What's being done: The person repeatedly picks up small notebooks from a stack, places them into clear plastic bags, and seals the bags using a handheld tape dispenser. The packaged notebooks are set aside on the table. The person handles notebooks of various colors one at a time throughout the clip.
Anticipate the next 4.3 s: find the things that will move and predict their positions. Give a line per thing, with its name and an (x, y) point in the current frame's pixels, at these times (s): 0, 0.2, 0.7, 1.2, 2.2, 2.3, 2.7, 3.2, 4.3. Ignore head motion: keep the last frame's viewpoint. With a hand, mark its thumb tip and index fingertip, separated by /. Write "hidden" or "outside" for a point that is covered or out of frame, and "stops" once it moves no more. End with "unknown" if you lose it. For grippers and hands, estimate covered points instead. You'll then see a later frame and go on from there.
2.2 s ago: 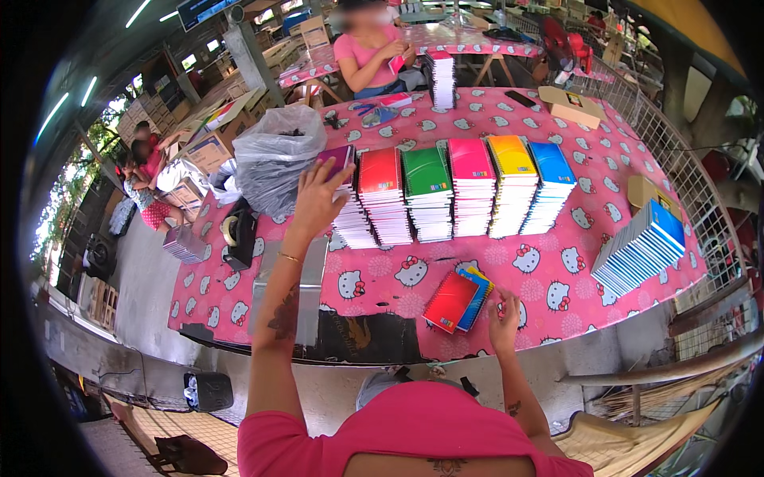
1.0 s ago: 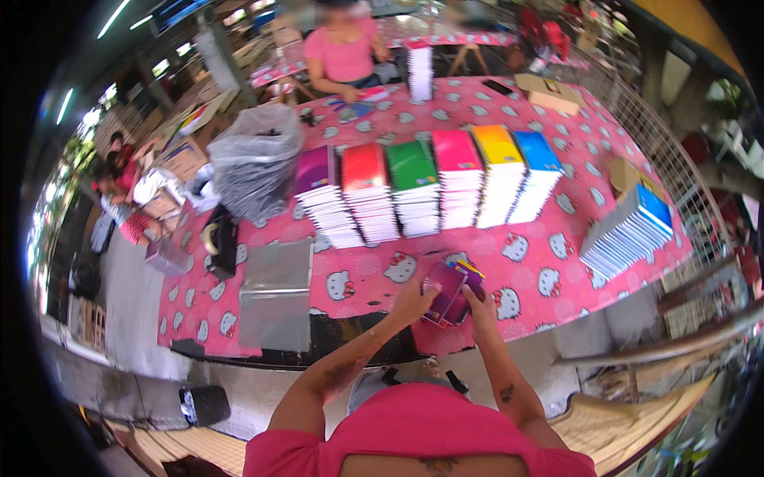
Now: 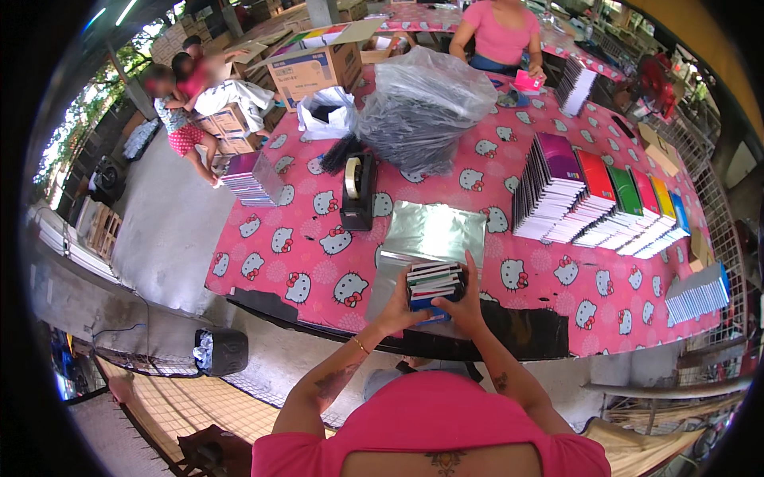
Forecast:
stack of assorted spiral notebooks: (434, 286) (437, 290) (443, 291) (444, 290) (433, 259) stops
clear plastic wrapping sheet: (432, 248) (432, 248) (432, 248) (432, 248) (432, 248) (432, 248) (429, 270) (427, 273) (431, 263)
left hand: (433, 309)/(420, 268) (441, 315)/(427, 271) (439, 317)/(426, 267) (450, 300)/(432, 264) (404, 243)/(399, 254) (397, 252)/(388, 256) (394, 302)/(396, 295) (393, 307)/(397, 299) (402, 236)/(401, 233)
right hand: (432, 303)/(466, 254) (431, 311)/(467, 260) (430, 317)/(453, 271) (442, 307)/(462, 260) (465, 267)/(460, 264) (470, 279)/(470, 275) (452, 315)/(451, 309) (452, 320)/(453, 313) (422, 291)/(426, 266)

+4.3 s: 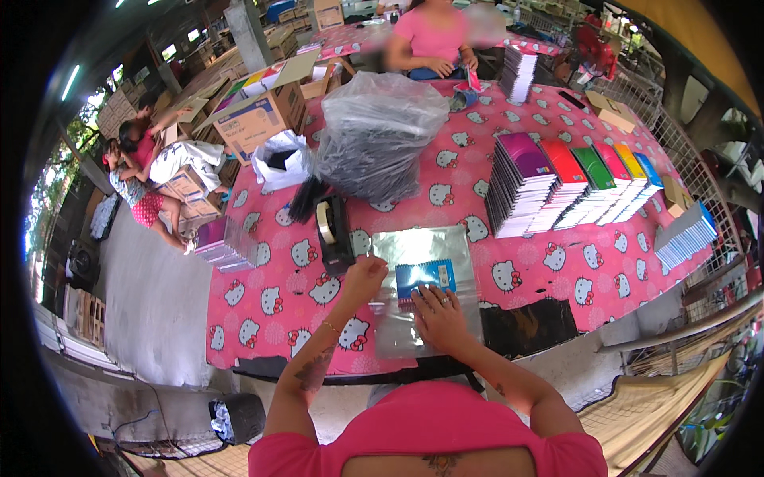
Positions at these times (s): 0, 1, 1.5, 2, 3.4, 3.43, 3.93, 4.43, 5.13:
clear plastic wrapping sheet: (423, 290) (423, 284) (452, 290) (445, 280) (427, 295) (429, 293) (449, 292) (440, 299) (433, 304)
left hand: (385, 270)/(383, 266) (417, 237)/(417, 232) (418, 274)/(422, 264) (426, 288)/(426, 280) (332, 279)/(329, 284) (349, 279)/(346, 284) (424, 292)/(404, 290) (398, 284)/(394, 265) (329, 266)/(330, 269)
right hand: (421, 317)/(417, 293) (422, 316)/(415, 296) (417, 315)/(413, 295) (416, 320)/(415, 297) (441, 305)/(439, 290) (440, 306)/(438, 291) (436, 302)/(432, 282) (445, 219)/(431, 241) (418, 286)/(412, 269)

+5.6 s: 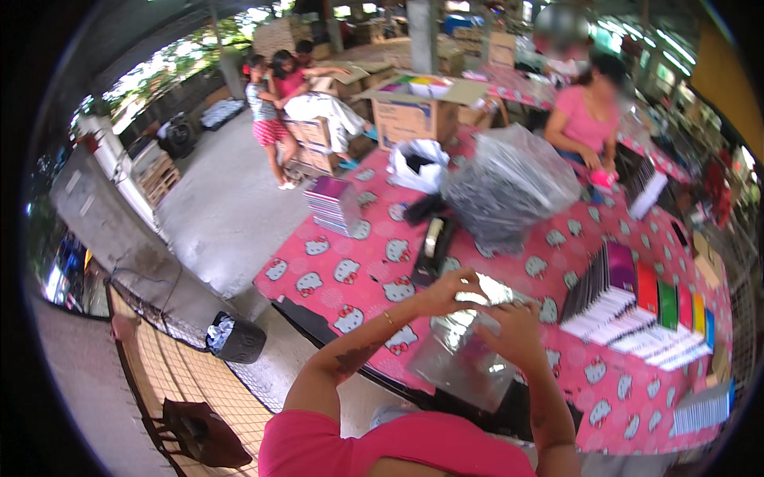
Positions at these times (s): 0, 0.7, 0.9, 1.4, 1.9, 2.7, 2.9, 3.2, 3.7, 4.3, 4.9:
stack of assorted spiral notebooks: (480, 337) (487, 329) (485, 328) (495, 337) (489, 330) (488, 333) (485, 332) (487, 330) (495, 332) (496, 334) (469, 350)
clear plastic wrapping sheet: (477, 335) (486, 324) (484, 323) (494, 333) (491, 324) (486, 329) (485, 329) (487, 326) (496, 329) (494, 335) (469, 348)
left hand: (479, 306)/(487, 296) (504, 306)/(497, 264) (495, 307)/(489, 290) (490, 334)/(497, 317) (498, 308)/(495, 288) (415, 275)/(413, 274) (452, 282)/(450, 279) (491, 307)/(487, 301) (503, 331)/(501, 298) (492, 332)/(486, 303) (429, 264)/(424, 261)
right hand: (480, 328)/(487, 308) (503, 334)/(506, 313) (507, 308)/(506, 293) (502, 335)/(503, 320) (502, 317)/(508, 299) (503, 317)/(512, 298) (498, 317)/(508, 298) (498, 317)/(510, 296) (527, 319)/(526, 312) (496, 354)/(505, 322) (477, 351)/(483, 336)

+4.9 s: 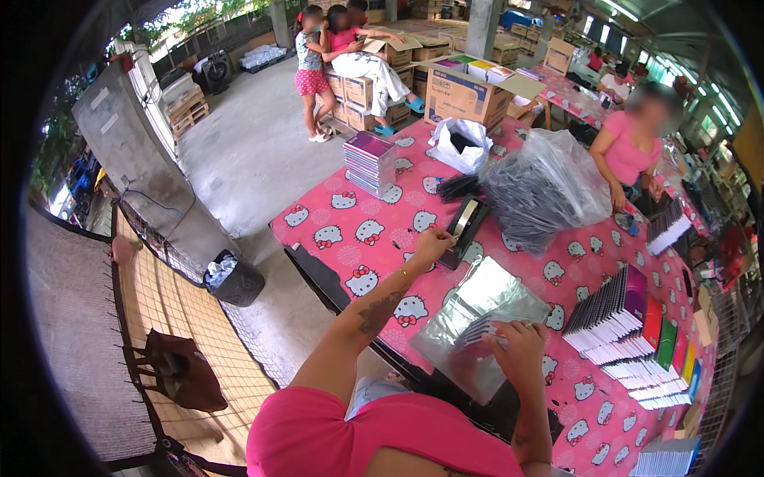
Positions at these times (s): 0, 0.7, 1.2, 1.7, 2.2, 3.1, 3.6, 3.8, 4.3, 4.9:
clear plastic wrapping sheet: (480, 335) (483, 330) (489, 334) (489, 329) (494, 327) (495, 339) (494, 332) (490, 329) (493, 331) (493, 325)
left hand: (453, 243)/(448, 240) (494, 317)/(504, 314) (511, 327)/(518, 324) (505, 316)/(506, 296) (512, 310)/(516, 299) (487, 336)/(497, 321) (496, 312)/(503, 298) (475, 285)/(474, 267) (434, 251)/(434, 253) (500, 312)/(495, 304)
right hand: (488, 340)/(496, 326) (488, 339)/(501, 319) (491, 359)/(502, 338) (517, 324)/(519, 311) (517, 314)/(524, 304) (496, 337)/(508, 315) (502, 325)/(514, 309) stops

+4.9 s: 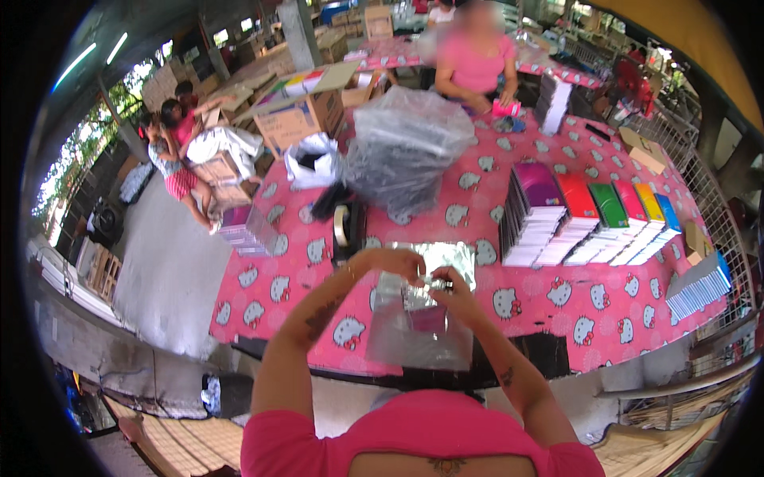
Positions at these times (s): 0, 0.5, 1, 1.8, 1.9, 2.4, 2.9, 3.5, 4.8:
stack of assorted spiral notebooks: (426, 304) (418, 298) (235, 212) stops
clear plastic wrapping sheet: (426, 299) (418, 297) (235, 212) stops
blue spiral notebook: (667, 212) (667, 212) (667, 212) (667, 212) (667, 212) (685, 218) (655, 314) stops
yellow spiral notebook: (649, 203) (649, 203) (649, 203) (649, 203) (649, 203) (658, 203) (641, 300) (666, 312) (666, 312)
green spiral notebook: (609, 205) (609, 205) (609, 205) (609, 205) (609, 205) (609, 205) (609, 205) (628, 209) hidden
pink spiral notebook: (630, 200) (630, 200) (630, 200) (630, 200) (630, 200) (630, 200) (630, 200) (636, 208) (604, 314)
red spiral notebook: (577, 196) (577, 196) (577, 196) (577, 196) (577, 196) (577, 196) (577, 196) (577, 196) (606, 314)
left hand: (424, 285)/(419, 280) (413, 320)/(395, 290) (227, 212)/(228, 225) (306, 204)/(307, 200) (396, 211)/(399, 205) (656, 233)/(661, 218) (601, 318)/(610, 311) (614, 230)/(618, 217) (589, 339)/(600, 326)
right hand: (430, 293)/(433, 276) (423, 318)/(435, 281) (456, 314)/(462, 299) (557, 298)/(561, 295) (591, 281)/(606, 267) (674, 252)/(678, 243) (607, 306)/(603, 302) (639, 238)/(642, 224) (613, 319)/(617, 303)

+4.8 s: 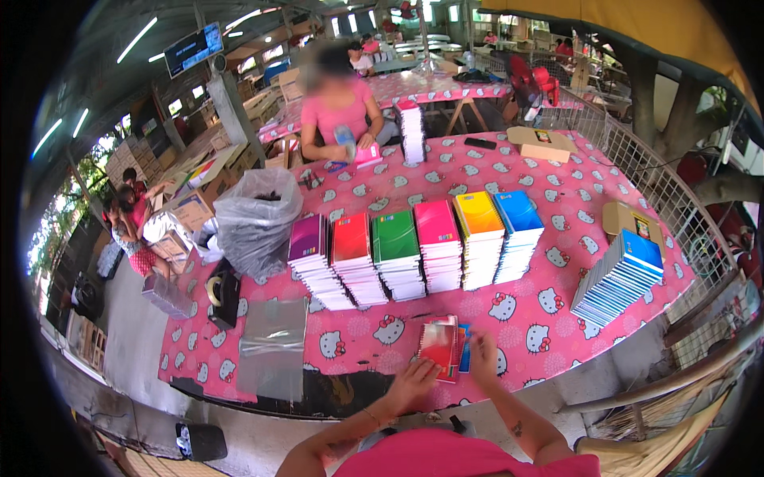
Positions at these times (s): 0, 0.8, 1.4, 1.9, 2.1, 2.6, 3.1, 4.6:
blue spiral notebook: (460, 349) (460, 349) (460, 349) hidden hidden hidden (249, 369) (263, 341)
green spiral notebook: hidden (426, 363) (434, 356) (431, 370) (430, 375) (356, 393) hidden hidden
blue spiral notebook: (518, 211) (518, 211) (460, 319) (458, 348) (456, 346) (363, 353) hidden hidden
purple spiral notebook: (306, 238) (306, 238) (310, 240) (430, 346) (432, 345) (345, 358) (266, 350) hidden
left hand: (427, 375)/(435, 361) (443, 330)/(430, 324) (309, 263)/(309, 246) (428, 373)/(429, 354) (428, 345)/(423, 341) (340, 384)/(331, 361) (276, 374)/(261, 348) (271, 335)/(277, 345)
right hand: (466, 349)/(462, 332) (470, 320)/(468, 303) (489, 310)/(491, 301) (475, 341)/(480, 335) (454, 338)/(458, 334) (355, 347)/(352, 343) (264, 377)/(276, 345) (304, 374)/(312, 339)

